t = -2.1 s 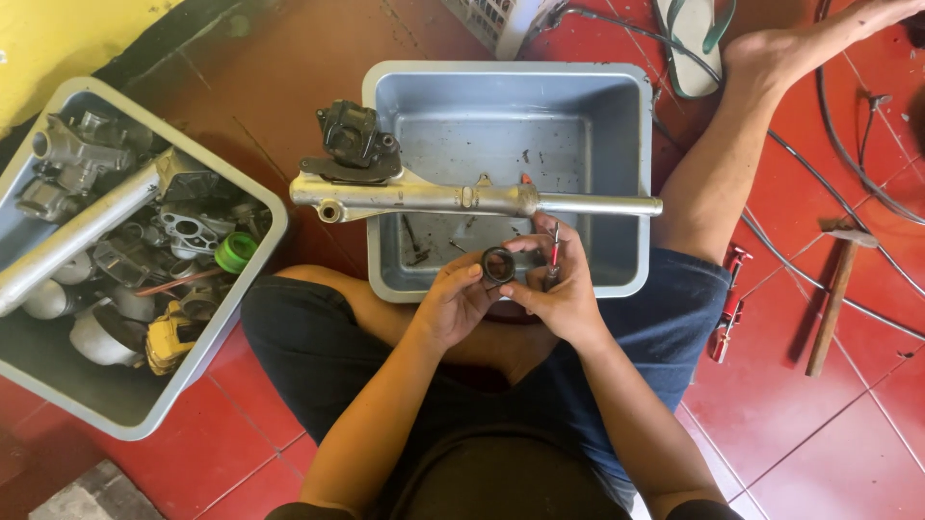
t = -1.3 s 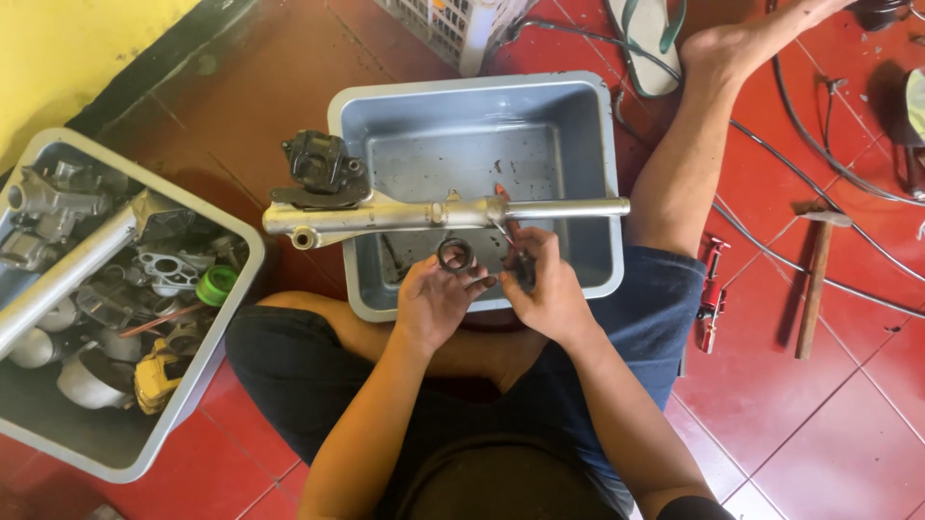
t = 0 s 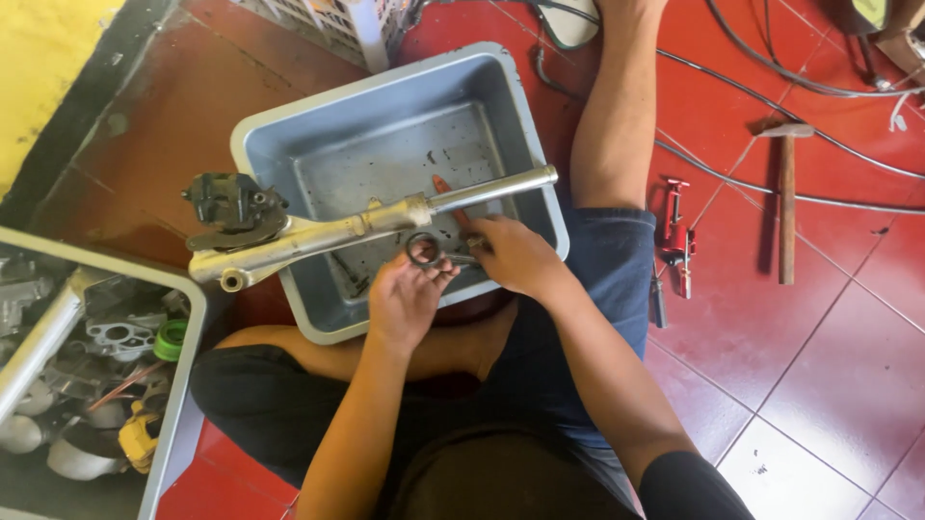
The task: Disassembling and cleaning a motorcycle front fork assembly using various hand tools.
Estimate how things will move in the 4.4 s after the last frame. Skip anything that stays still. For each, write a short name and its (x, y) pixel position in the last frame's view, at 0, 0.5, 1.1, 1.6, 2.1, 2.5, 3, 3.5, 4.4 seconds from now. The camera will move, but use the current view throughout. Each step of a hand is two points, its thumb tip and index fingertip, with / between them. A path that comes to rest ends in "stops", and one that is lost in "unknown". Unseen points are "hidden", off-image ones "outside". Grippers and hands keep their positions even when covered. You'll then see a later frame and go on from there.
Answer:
black ring-shaped fork seal: (423, 250) (609, 257) (683, 308) (680, 306) (669, 302) (595, 266) (489, 269) (424, 296) (447, 289)
red clamp-style puller tool: (675, 231) (675, 231) (675, 231) (675, 231) (661, 222) (696, 201) (547, 237) (421, 287) (437, 293)
left hand: (403, 258)/(426, 252) (578, 251)/(609, 251) (673, 281)/(688, 312) (666, 281)/(682, 313) (647, 283)/(680, 305) (574, 266)/(601, 256) (458, 276)/(495, 250) (399, 305)/(423, 281) (426, 294)/(445, 281)
right hand: (479, 250)/(466, 234) (649, 274)/(656, 255) (687, 322)/(686, 313) (669, 297)/(677, 290) (638, 250)/(666, 237) (669, 209)/(693, 204) (544, 287)/(568, 267) (442, 332)/(444, 318) (450, 315)/(476, 255)

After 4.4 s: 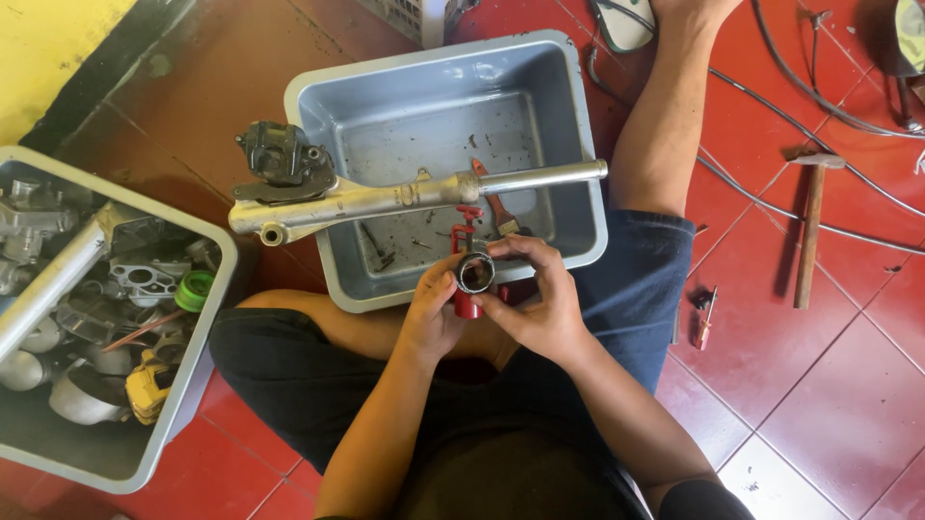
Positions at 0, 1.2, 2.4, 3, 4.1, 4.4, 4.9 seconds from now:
black ring-shaped fork seal: (474, 272) (485, 278) (498, 272) (496, 265) (461, 271) stops
red clamp-style puller tool: (467, 274) (463, 273) (455, 270) (485, 309) (473, 308) (466, 298) (463, 301)
left hand: (449, 274)/(469, 263) (456, 293)/(480, 259) (432, 254)/(449, 243) (470, 276)/(488, 245) (449, 277)/(466, 256) (438, 266)/(463, 255) (446, 275)/(464, 260)
right hand: (474, 298)/(512, 241) (487, 309)/(558, 245) (509, 291)/(545, 223) (503, 286)/(552, 228) (523, 275)/(523, 287) (512, 307)/(510, 252) (510, 280)/(510, 273)

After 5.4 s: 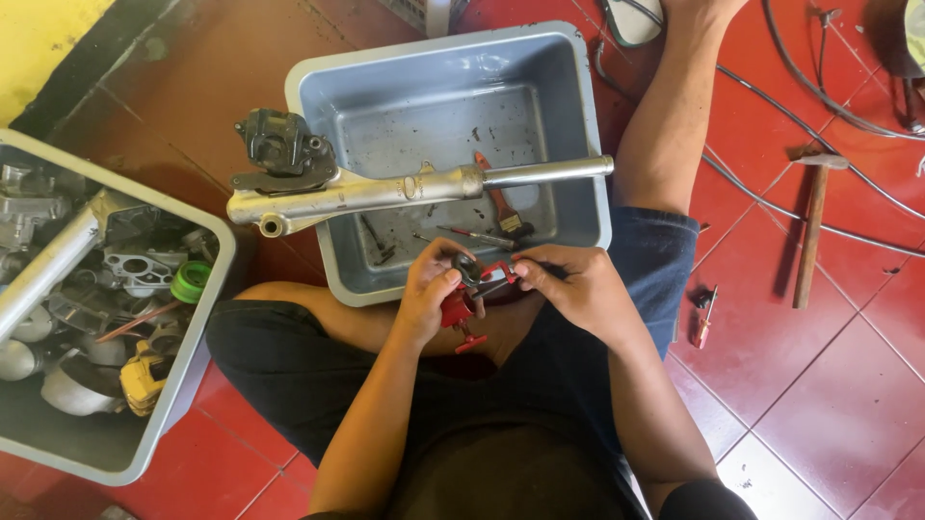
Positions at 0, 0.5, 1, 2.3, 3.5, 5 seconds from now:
black ring-shaped fork seal: (465, 269) (462, 263) (464, 261) (446, 261) (457, 269) (449, 273)
red clamp-style puller tool: (470, 296) (473, 295) (472, 295) (473, 272) (477, 262) (473, 283)
left hand: (459, 271)/(472, 258) (443, 254)/(470, 262) (450, 260)/(473, 258) (426, 267)/(453, 248) (459, 291)/(450, 252) (436, 288)/(462, 266)
right hand: (520, 266)/(515, 264) (531, 281)/(526, 283) (533, 276)/(529, 259) (523, 243)/(522, 240) (517, 235)/(522, 235) (527, 274)/(520, 290)

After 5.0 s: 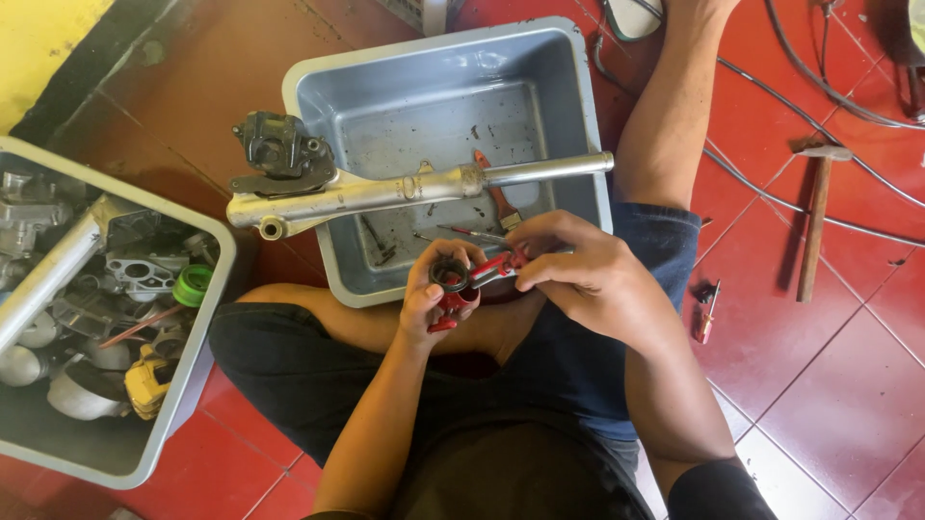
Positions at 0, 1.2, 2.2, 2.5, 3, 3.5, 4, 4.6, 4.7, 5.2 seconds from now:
left hand: (436, 287)/(462, 265) (443, 286)/(459, 259) (464, 296)/(466, 262) (458, 295)/(464, 261) (461, 297)/(465, 254) (454, 296)/(464, 255) (445, 296)/(466, 261) stops
right hand: (526, 272)/(519, 288) (521, 266)/(517, 250) (518, 265)/(507, 267) (520, 263)/(507, 266) (521, 260)/(511, 254) (515, 261)/(519, 243) (511, 266)/(506, 247) (516, 278)/(507, 238) (519, 292)/(505, 243) (499, 271)/(520, 253)

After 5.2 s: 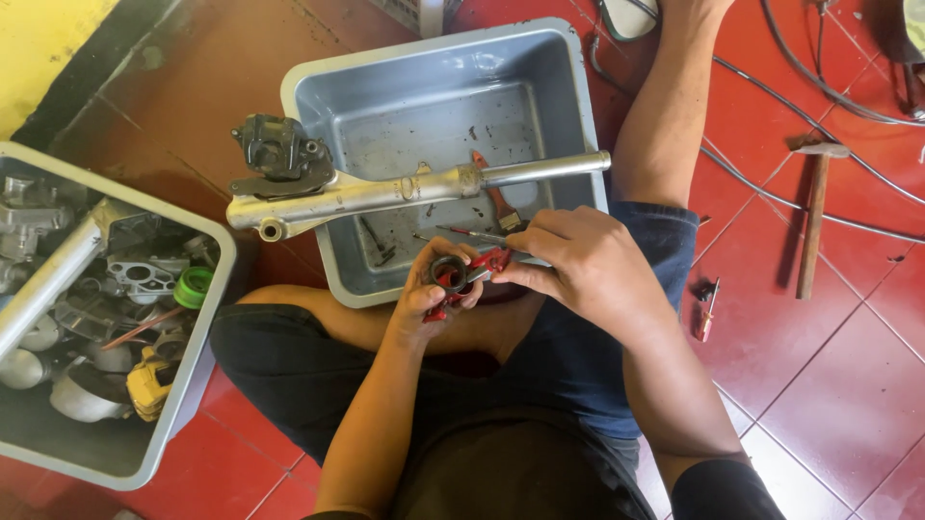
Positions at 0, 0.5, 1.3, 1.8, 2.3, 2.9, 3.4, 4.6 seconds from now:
left hand: (438, 295)/(461, 262) (445, 299)/(460, 257) (449, 298)/(462, 257) (460, 307)/(465, 257) (448, 306)/(461, 257) (442, 305)/(462, 260) (445, 300)/(465, 261) (456, 303)/(465, 256)
right hand: (494, 268)/(515, 250) (512, 262)/(517, 251) (490, 265)/(511, 256) (516, 254)/(508, 243) (496, 281)/(502, 260) (504, 304)/(491, 254) (483, 285)/(517, 258) (506, 255)/(500, 245)

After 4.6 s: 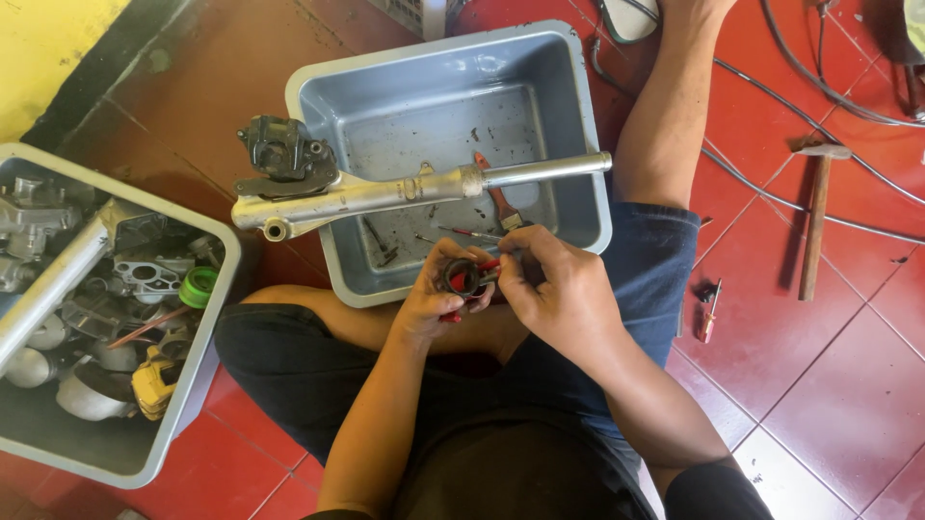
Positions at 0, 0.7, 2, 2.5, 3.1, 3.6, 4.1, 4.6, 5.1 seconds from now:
black ring-shaped fork seal: (461, 276) (455, 276) (427, 254) (432, 244) (450, 240) (455, 256) stops
red clamp-style puller tool: (476, 282) (476, 263) (406, 249) (407, 241) (428, 244) (433, 242) (427, 255) (428, 248) (436, 249)
orange-handled paintbrush: (502, 202) (502, 202) (485, 182) (526, 193) (556, 219) (508, 265) (524, 242) (507, 263) (524, 252)
left hand: (457, 305)/(466, 258) (460, 314)/(460, 243) (440, 251)/(397, 240) (432, 265)/(400, 242) (443, 262)/(434, 255) (445, 272)/(432, 254) (422, 272)/(431, 253) (414, 262)/(432, 252) (420, 256)/(437, 252)
right hand: (507, 257)/(500, 247) (513, 259)/(509, 236) (494, 211)/(485, 205) (532, 221)/(498, 213) (518, 239)/(531, 215) (479, 270)/(483, 254) (494, 248)/(502, 234) (473, 271)/(482, 259) (487, 258)/(497, 247)

